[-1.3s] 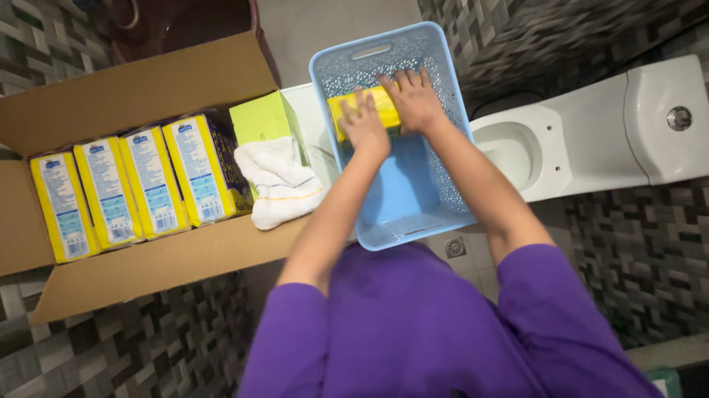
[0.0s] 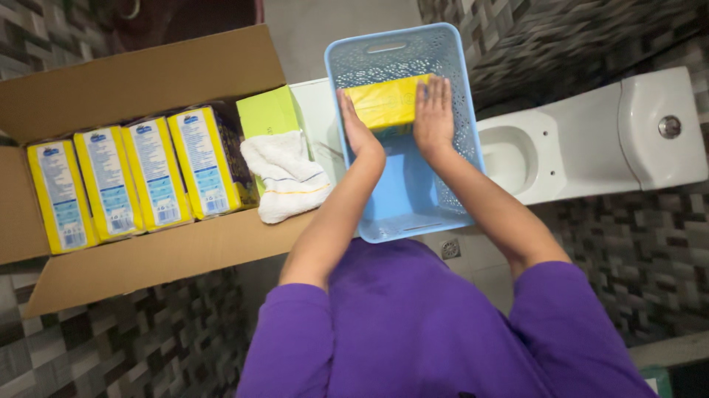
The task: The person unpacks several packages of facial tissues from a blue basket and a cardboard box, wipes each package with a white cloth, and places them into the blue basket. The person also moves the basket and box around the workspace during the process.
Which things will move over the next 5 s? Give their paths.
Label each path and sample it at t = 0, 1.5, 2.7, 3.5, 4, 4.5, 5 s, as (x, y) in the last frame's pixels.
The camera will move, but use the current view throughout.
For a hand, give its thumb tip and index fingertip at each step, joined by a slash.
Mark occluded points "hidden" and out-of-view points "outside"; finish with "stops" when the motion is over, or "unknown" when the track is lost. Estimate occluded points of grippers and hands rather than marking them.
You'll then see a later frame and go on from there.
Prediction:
yellow and purple tissue pack: (211, 161) (208, 158) (135, 171) (172, 160) (182, 160) (174, 166) (183, 162)
white cloth: (285, 175) (293, 175) (131, 137) (146, 145) (121, 187) (188, 131) (132, 215)
left hand: (359, 127)/(352, 98) (228, 148)/(152, 112) (121, 197)/(105, 222) (92, 202)/(89, 196) (102, 215)/(102, 204) (89, 219)/(100, 212) (102, 215)/(109, 208)
right hand: (423, 109)/(424, 80) (283, 185)/(275, 165) (132, 158)/(115, 140) (101, 164)/(71, 149) (73, 212)/(39, 198) (155, 126)/(143, 110) (103, 231)/(55, 225)

